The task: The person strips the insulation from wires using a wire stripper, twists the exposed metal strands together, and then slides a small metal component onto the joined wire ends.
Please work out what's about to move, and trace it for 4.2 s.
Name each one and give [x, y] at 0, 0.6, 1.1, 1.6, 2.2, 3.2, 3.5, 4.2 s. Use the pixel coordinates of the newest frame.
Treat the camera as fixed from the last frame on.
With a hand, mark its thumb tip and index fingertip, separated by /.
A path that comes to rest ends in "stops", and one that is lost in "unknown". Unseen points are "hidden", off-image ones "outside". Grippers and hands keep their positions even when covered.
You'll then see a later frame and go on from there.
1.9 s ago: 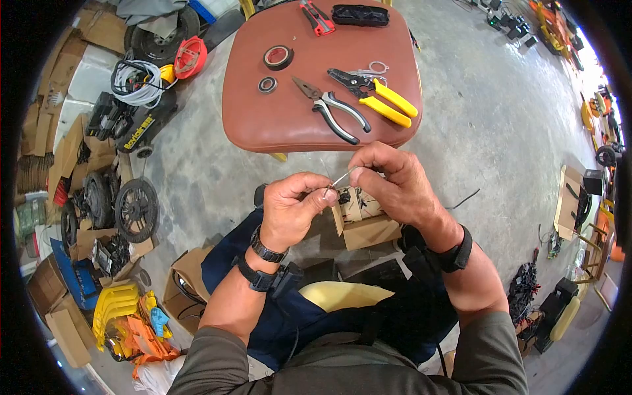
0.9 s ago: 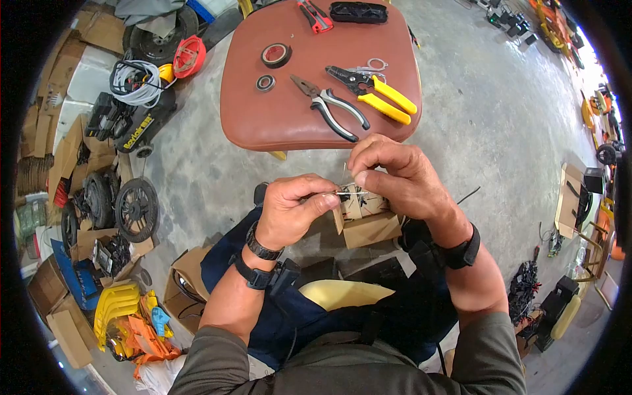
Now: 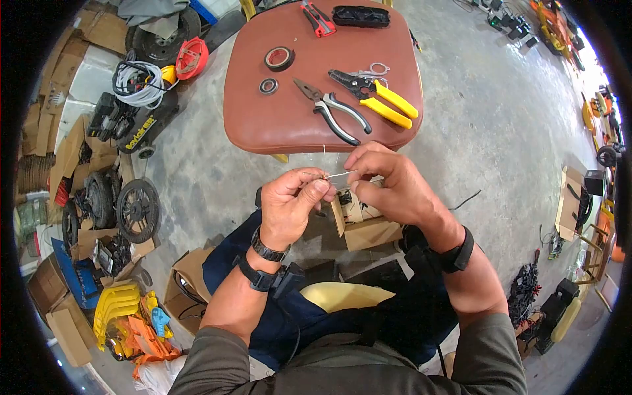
black cable with stripped wire ends: [327, 178] [335, 191] [339, 188] [329, 179] [326, 178] [320, 185] [330, 193] [332, 192]
left hand: [323, 182]/[326, 179] [333, 195]/[338, 191] [335, 192]/[337, 188] [326, 183]/[328, 179] [324, 185]/[326, 179] [320, 189]/[320, 182] [332, 198]/[329, 192] [331, 199]/[330, 193]
right hand: [357, 185]/[350, 174] [358, 179]/[354, 176] [359, 190]/[355, 186] [358, 186]/[353, 182] [348, 187]/[345, 173] [360, 175]/[357, 172] [355, 181]/[352, 178] [356, 180]/[352, 176]

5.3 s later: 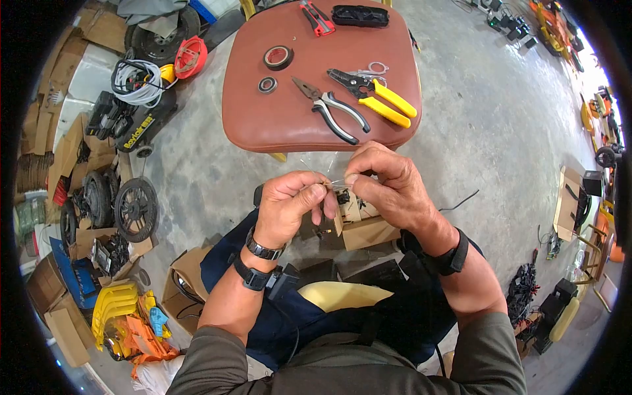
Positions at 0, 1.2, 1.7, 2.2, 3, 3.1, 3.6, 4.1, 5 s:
left hand: [320, 187]/[330, 186] [326, 186]/[327, 182] [321, 180]/[321, 175] [324, 186]/[322, 179] [330, 194]/[330, 187] [330, 194]/[330, 187] [321, 179]/[331, 179] [320, 178]/[332, 178] [324, 184]/[324, 176]
right hand: [355, 183]/[351, 178] [354, 188]/[353, 180] [348, 185]/[351, 174] [344, 191]/[348, 188] [349, 175]/[348, 177] [350, 175]/[349, 177] [351, 177]/[349, 173] [356, 174]/[351, 168] [338, 189]/[336, 188]

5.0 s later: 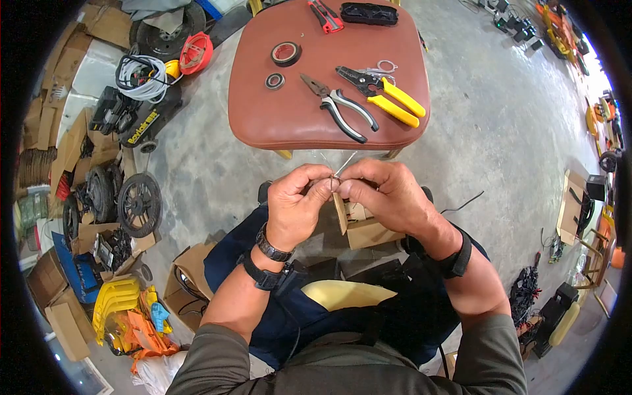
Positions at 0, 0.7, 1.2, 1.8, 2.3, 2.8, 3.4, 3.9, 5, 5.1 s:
black cable with stripped wire ends: [333, 179] [330, 176] [337, 180] [329, 174] [331, 177] [341, 184] [330, 175] [340, 192] [351, 199] [351, 199]
left hand: [332, 182]/[332, 174] [328, 178]/[328, 170] [336, 185]/[336, 178] [328, 177]/[330, 170] [330, 180]/[333, 174] [337, 188]/[342, 183] [327, 180]/[329, 174] [339, 198]/[339, 190] [350, 206]/[349, 201] [351, 207]/[350, 202]
right hand: [346, 188]/[344, 186] [344, 189]/[340, 186] [352, 168]/[351, 168] [349, 183]/[348, 181] [357, 170]/[358, 167] [367, 167]/[367, 163] [360, 215]/[359, 214] [362, 173]/[355, 170] [360, 183]/[357, 182] [360, 183]/[357, 181]

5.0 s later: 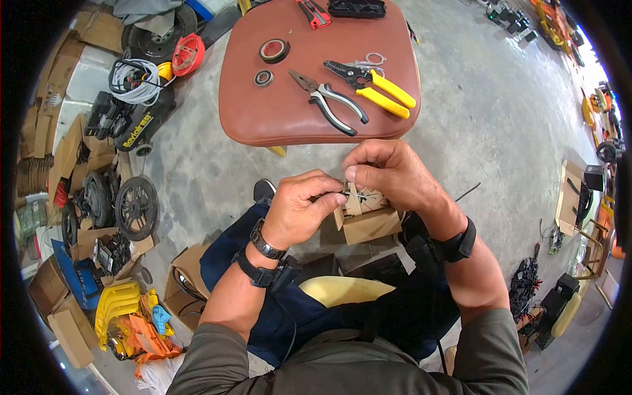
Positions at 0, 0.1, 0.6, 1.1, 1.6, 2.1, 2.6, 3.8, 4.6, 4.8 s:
black cable with stripped wire ends: [342, 193] [342, 193] [338, 186] [331, 178] [334, 180] [336, 183] [336, 181] [336, 185] [325, 168] [334, 178]
left hand: [342, 200]/[341, 195] [342, 201]/[341, 195] [335, 192]/[338, 188] [329, 183]/[335, 177] [333, 187]/[337, 180] [334, 188]/[338, 181] [334, 186]/[337, 181] [330, 190]/[336, 184] [321, 173]/[326, 167] [331, 182]/[336, 179]
right hand: [350, 176]/[348, 175] [350, 176]/[347, 175] [351, 167]/[346, 169] [352, 163]/[346, 163] [348, 168]/[344, 169] [347, 170]/[346, 173] [352, 169]/[348, 171] [354, 169]/[349, 172] [353, 178]/[349, 173] [360, 169]/[357, 163]

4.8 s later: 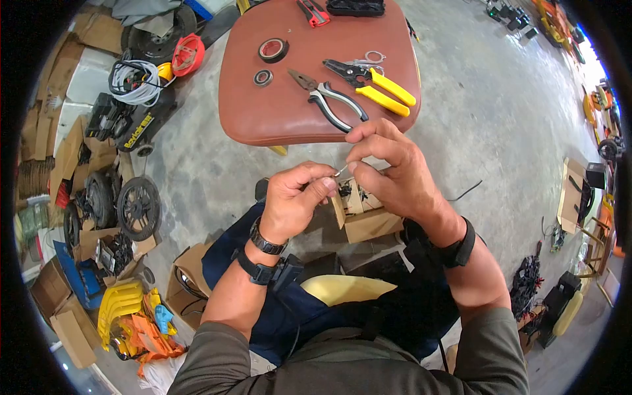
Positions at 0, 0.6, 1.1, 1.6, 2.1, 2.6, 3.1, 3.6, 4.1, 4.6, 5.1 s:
black cable with stripped wire ends: [334, 177] [339, 182] [344, 189] [328, 168] [326, 167] [328, 169] [339, 186] [331, 175] [327, 169] [334, 182] [319, 164]
left hand: [331, 182]/[336, 178] [334, 186]/[338, 183] [340, 194]/[342, 191] [323, 173]/[327, 169] [319, 171]/[324, 171] [320, 176]/[324, 174] [335, 191]/[333, 187] [323, 172]/[325, 175] [319, 170]/[323, 171] [328, 183]/[333, 183] [310, 165]/[314, 163]
right hand: [359, 168]/[356, 163] [357, 172]/[352, 168] [354, 172]/[351, 169] [349, 178]/[347, 171] [346, 170]/[348, 163] [340, 153]/[344, 146] [347, 169]/[346, 161] [348, 169]/[336, 143] [343, 169]/[330, 137] [346, 168]/[336, 136] [359, 169]/[351, 156]

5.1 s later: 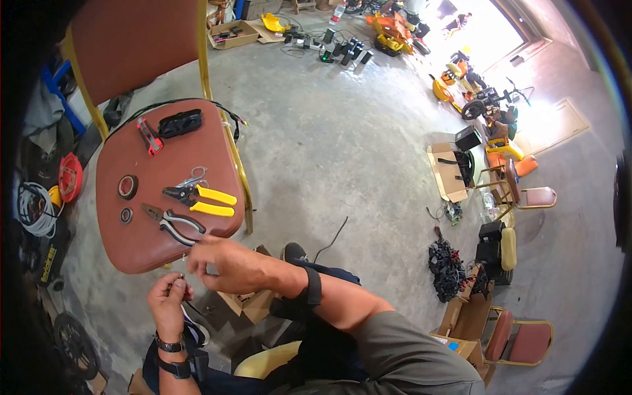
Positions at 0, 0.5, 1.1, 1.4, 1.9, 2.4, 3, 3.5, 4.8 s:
black cable with stripped wire ends: [182, 278] [176, 276] [198, 289] [200, 291] [201, 291] [184, 283] stops
left hand: [179, 279]/[182, 276] [178, 280]/[180, 274] [200, 295]/[202, 290] [202, 295]/[202, 292] [203, 296]/[200, 292] [189, 289]/[184, 285] [196, 292]/[189, 288] stops
right hand: [205, 274]/[194, 268] [227, 308]/[220, 306] [193, 273]/[193, 274] [196, 272]/[197, 275] [190, 271]/[192, 273] [199, 265]/[196, 266] stops

